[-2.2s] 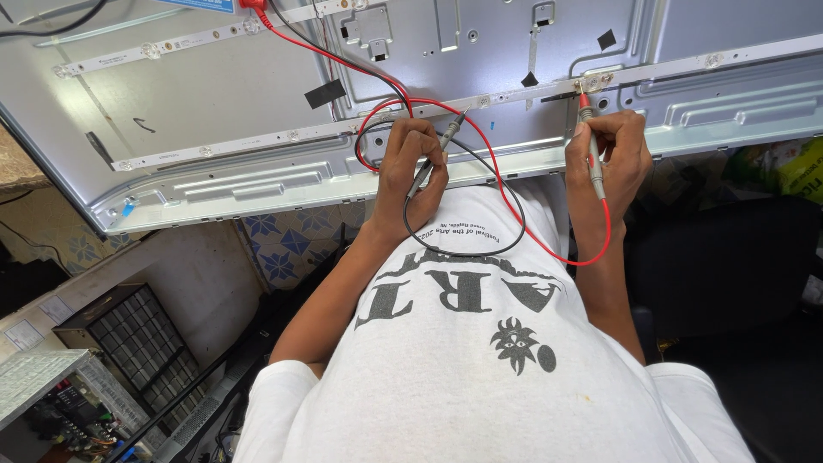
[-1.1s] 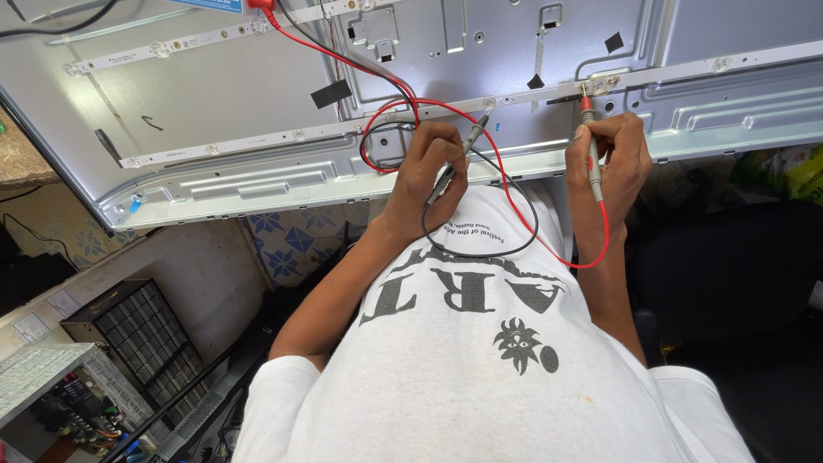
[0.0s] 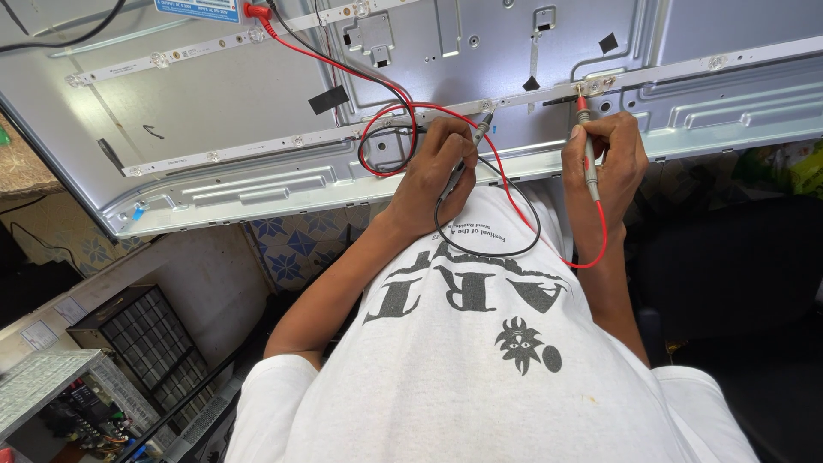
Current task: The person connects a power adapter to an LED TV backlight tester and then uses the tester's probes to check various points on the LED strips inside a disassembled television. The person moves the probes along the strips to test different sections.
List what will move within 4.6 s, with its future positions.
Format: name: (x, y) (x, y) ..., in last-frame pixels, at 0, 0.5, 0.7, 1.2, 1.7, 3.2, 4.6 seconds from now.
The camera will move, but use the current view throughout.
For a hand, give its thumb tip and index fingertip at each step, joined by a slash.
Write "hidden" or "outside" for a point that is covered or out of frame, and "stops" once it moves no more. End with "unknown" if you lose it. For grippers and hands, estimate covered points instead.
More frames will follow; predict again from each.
grey test probe with red lead: (588, 149) (587, 150) (584, 149) (488, 147) (234, 221) (139, 209) (123, 211)
grey test probe with black lead: (467, 154) (465, 156) (460, 159) (341, 215) (106, 240) (75, 234) (75, 236)
left hand: (468, 160)/(469, 165) (470, 159)/(470, 165) (466, 161)/(464, 166) (346, 199)/(340, 206) (113, 239)/(110, 255) (77, 234)/(78, 248) (80, 234)/(78, 247)
right hand: (583, 125)/(585, 131) (582, 125)/(585, 132) (579, 125)/(582, 132) (471, 127)/(484, 134) (217, 208)/(224, 207) (132, 201)/(126, 203) (116, 205)/(110, 207)

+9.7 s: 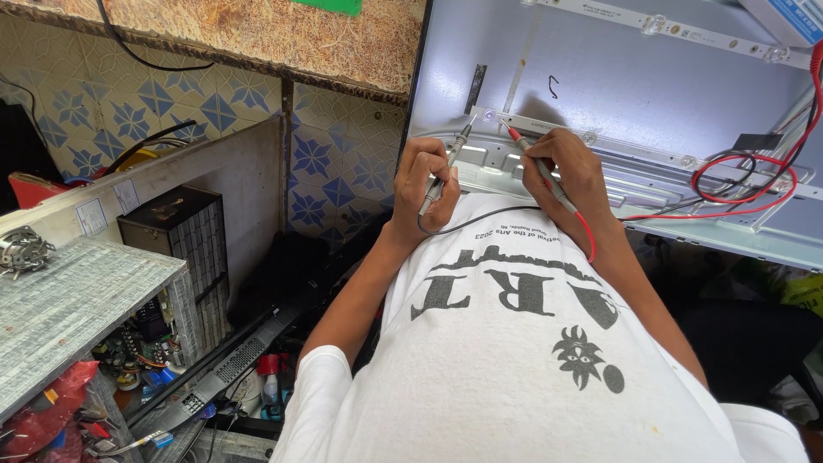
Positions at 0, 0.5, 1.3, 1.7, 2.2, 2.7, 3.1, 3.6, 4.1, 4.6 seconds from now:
grey test probe with red lead: (541, 168) (543, 169) (627, 212) stops
grey test probe with black lead: (444, 167) (444, 168) (538, 179) (544, 177) stops
left hand: (453, 167)/(443, 183) (454, 168)/(444, 183) (536, 184)/(535, 192) (545, 181)/(543, 190) stops
right hand: (526, 157)/(524, 158) (526, 157)/(525, 158) (624, 190)/(625, 193) stops

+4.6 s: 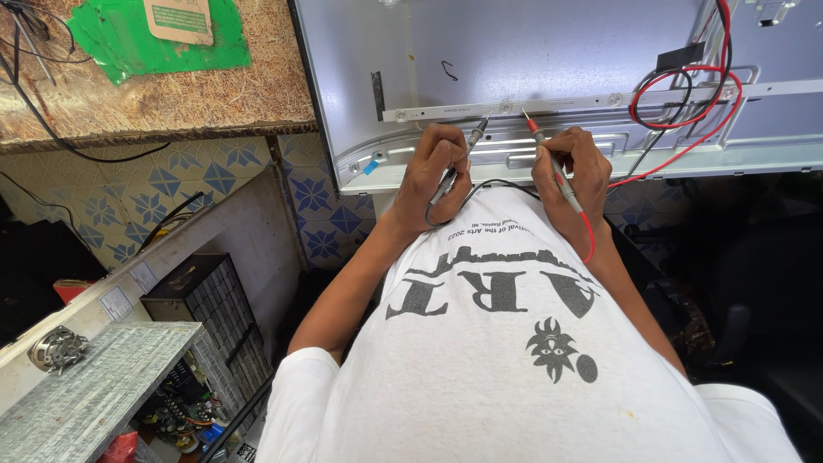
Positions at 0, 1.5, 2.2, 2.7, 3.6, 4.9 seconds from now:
grey test probe with red lead: (553, 165) (629, 179) (693, 172) (704, 168) (677, 165) (674, 165)
grey test probe with black lead: (459, 159) (531, 161) (584, 153) (581, 153) (583, 152) (589, 150)
left hand: (460, 164)/(460, 173) (532, 166)/(530, 174) (583, 159)/(586, 168) (583, 157)/(582, 167) (584, 156)/(583, 166) (589, 153)/(591, 161)
right hand: (543, 146)/(546, 150) (626, 157)/(623, 160) (685, 150)/(688, 149) (698, 144)/(700, 149) (671, 142)/(673, 147) (668, 143)/(669, 150)

